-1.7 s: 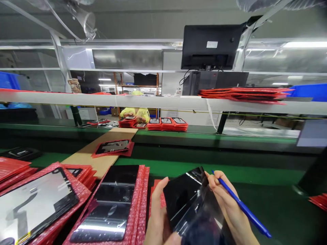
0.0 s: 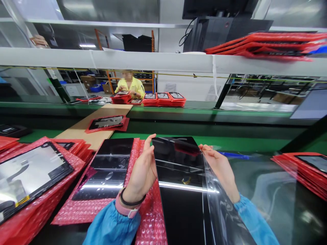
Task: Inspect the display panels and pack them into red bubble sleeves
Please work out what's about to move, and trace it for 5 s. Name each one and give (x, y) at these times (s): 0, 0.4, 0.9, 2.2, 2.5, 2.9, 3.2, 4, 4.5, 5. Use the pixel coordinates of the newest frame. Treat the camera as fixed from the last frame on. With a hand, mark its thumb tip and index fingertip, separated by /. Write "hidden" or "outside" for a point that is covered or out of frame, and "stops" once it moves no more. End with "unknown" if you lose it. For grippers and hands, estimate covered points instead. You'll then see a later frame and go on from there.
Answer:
black display panel: (184, 191) (184, 191) (189, 192) (175, 208) (158, 215) (104, 180) (109, 174) (111, 177) stops
black display panel: hidden hidden hidden hidden (174, 195) (174, 195) (174, 195) (174, 195) (174, 195) (176, 185)
blue pen: (231, 155) (234, 157) (226, 158) (187, 170) (215, 174) (219, 176) (215, 175) (209, 201) (217, 193) (264, 197)
red bubble sleeve: (151, 218) (151, 218) (151, 218) (174, 200) (157, 202) (106, 180) (108, 176) (111, 183) stops
clear protective film: (245, 197) (224, 199) (196, 198) (175, 210) (157, 212) (105, 180) (109, 174) (111, 179) stops
left hand: (154, 144)/(155, 134) (154, 145)/(156, 134) (153, 145)/(155, 134) (160, 173)/(159, 167) (145, 174)/(147, 163) (99, 165)/(103, 156) (100, 155)/(100, 150) (152, 192)/(152, 181) (160, 182)/(158, 178) (166, 169)/(159, 155)
right hand: (206, 151)/(214, 148) (207, 148)/(215, 145) (202, 149)/(209, 141) (184, 162)/(186, 155) (210, 164)/(211, 157) (210, 167)/(207, 166) (209, 166)/(206, 163) (185, 199)/(196, 208) (189, 191)/(198, 199) (237, 172)/(222, 169)

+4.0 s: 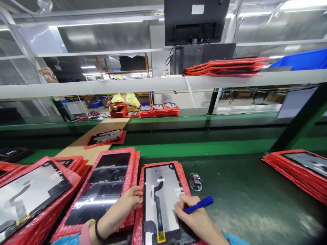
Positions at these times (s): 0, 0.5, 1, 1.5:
black display panel: (165, 203) (165, 203) (164, 191) (159, 171)
blue pen: (197, 206) (202, 196) (233, 193) (231, 186)
left hand: (143, 200)/(145, 190) (150, 190)/(150, 187) (153, 177)/(149, 164) (143, 155)/(141, 144)
right hand: (176, 206)/(185, 214) (177, 197)/(186, 205) (211, 173)/(202, 172) (196, 161)/(187, 161)

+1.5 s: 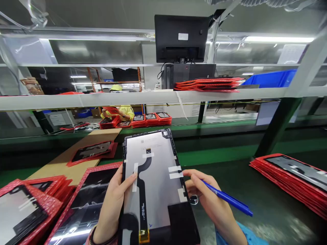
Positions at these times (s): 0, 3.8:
black display panel: (155, 187) (131, 166)
blue pen: (225, 197) (179, 210)
left hand: (138, 170)/(134, 158) (97, 174)/(99, 171)
right hand: (191, 173)/(182, 174) (162, 219)/(161, 171)

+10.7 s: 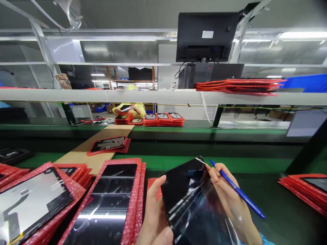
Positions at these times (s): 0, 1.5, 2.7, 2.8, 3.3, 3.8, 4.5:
black display panel: (197, 206) (193, 222) outside stops
blue pen: (237, 189) (243, 188) outside outside outside outside outside
clear protective film: (204, 214) (254, 233) outside outside outside outside outside
left hand: (171, 221)/(164, 176) (166, 183)/(157, 160) outside outside outside outside outside
right hand: (214, 175)/(218, 173) (216, 174)/(223, 171) (221, 225)/(219, 230) outside outside outside outside

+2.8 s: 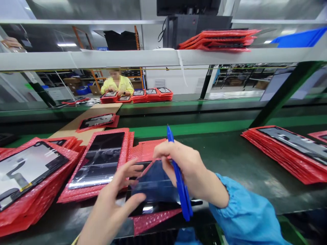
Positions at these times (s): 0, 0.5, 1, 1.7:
blue pen: (178, 173) (223, 187) (213, 179) (206, 184)
clear protective film: (156, 184) (148, 194) (162, 186) (162, 187)
left hand: (139, 190)/(138, 172) (136, 183)/(133, 177) (130, 183)/(130, 184) (127, 202)/(123, 213)
right hand: (167, 160)/(155, 160) (204, 177)/(206, 166) (194, 166)/(197, 166) (190, 171)/(193, 172)

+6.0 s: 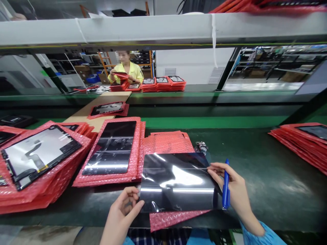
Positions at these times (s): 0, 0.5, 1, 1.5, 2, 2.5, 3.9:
blue pen: (226, 184) (227, 178) (158, 212) (159, 195) (160, 157) (162, 184) (219, 159)
clear protective film: (178, 182) (177, 182) (178, 177) (173, 176) (169, 184) (172, 185) (178, 186)
left hand: (142, 199)/(138, 193) (142, 196)/(138, 180) (142, 197)/(135, 182) (141, 199)/(137, 184) (142, 198)/(138, 181) (144, 184)/(146, 175) (147, 182)/(145, 172)
right hand: (209, 170)/(211, 167) (213, 167)/(214, 160) (152, 229)/(150, 224) (151, 191)/(146, 191) (154, 154)/(151, 153) (157, 181)/(152, 182) (218, 162)/(211, 157)

